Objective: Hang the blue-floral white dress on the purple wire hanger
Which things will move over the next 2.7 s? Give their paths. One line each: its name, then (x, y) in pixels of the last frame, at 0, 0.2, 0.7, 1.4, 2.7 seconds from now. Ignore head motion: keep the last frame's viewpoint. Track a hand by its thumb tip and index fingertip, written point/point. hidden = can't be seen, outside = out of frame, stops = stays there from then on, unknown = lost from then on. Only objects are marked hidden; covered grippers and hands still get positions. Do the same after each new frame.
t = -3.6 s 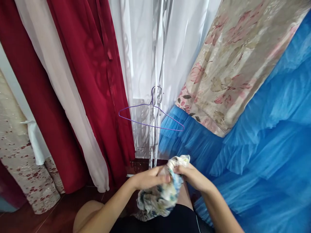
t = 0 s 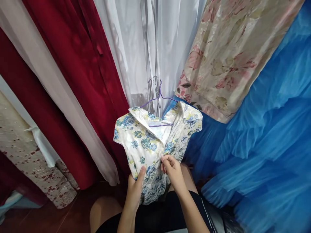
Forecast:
blue-floral white dress: (155, 149) (155, 149) (162, 144) (160, 143) (164, 143)
left hand: (144, 166)/(143, 163) (148, 166)/(148, 162) (165, 166)/(166, 164) (164, 152)/(165, 151) (124, 119)/(126, 122)
right hand: (161, 156)/(163, 162) (161, 155)/(163, 160) (163, 159)/(165, 168) (163, 111)/(167, 115) (155, 144)/(158, 150)

